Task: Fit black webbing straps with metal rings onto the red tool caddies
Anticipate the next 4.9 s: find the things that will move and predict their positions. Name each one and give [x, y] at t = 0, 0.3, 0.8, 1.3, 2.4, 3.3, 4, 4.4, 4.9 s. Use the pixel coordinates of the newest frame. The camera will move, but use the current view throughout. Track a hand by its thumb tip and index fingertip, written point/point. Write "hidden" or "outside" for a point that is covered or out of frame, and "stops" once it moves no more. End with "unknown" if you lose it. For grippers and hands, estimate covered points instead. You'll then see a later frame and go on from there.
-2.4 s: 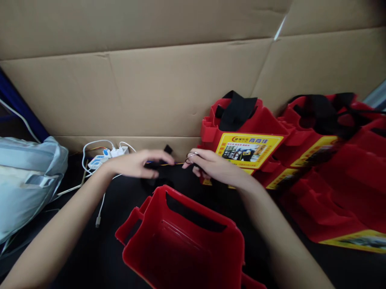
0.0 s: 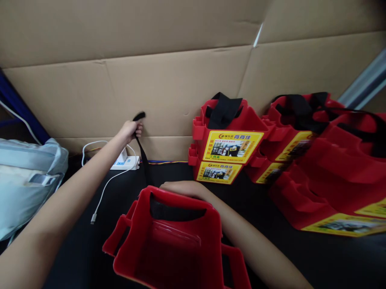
black webbing strap with metal rings: [142, 149] [149, 159] [167, 155] [170, 153] [169, 156] [169, 156] [164, 157] [163, 159] [159, 162]
left hand: [141, 117]/[144, 122] [146, 112]/[151, 129] [165, 154]/[165, 151] [168, 152]/[169, 149] [168, 154]/[168, 151] [165, 155]/[166, 152] [161, 153]/[163, 153] [162, 156]/[164, 156] [157, 155]/[160, 156]
right hand: [160, 184]/[161, 191] [166, 156]/[166, 164] [176, 143]/[172, 144] [177, 144]/[179, 143] [172, 148]/[172, 146] [170, 152]/[175, 153] [169, 151]/[168, 152] [167, 158]/[168, 159] [166, 163]/[161, 161]

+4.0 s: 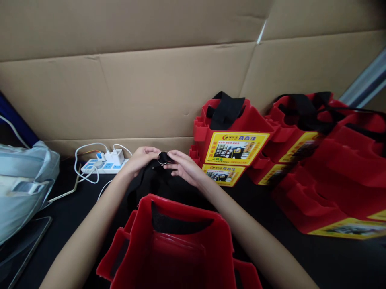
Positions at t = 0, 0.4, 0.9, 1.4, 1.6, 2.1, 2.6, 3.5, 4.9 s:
black webbing strap with metal rings: [163, 160] [163, 163] [159, 166] [161, 169] [161, 168] [166, 170] [167, 170] [168, 165] [160, 137]
left hand: [161, 156]/[163, 155] [162, 159]/[164, 159] [157, 158]/[160, 159] [152, 162]/[156, 161] [150, 160]/[153, 159] [163, 163]/[166, 163] [168, 162]/[170, 164] [167, 159]/[166, 161] [137, 132]/[137, 132]
right hand: [169, 154]/[168, 155] [167, 162]/[168, 162] [167, 167]/[161, 165] [178, 173]/[176, 178] [191, 172]/[185, 176] [171, 163]/[167, 163] [169, 167]/[170, 161] [171, 166]/[166, 160] [201, 143]/[198, 142]

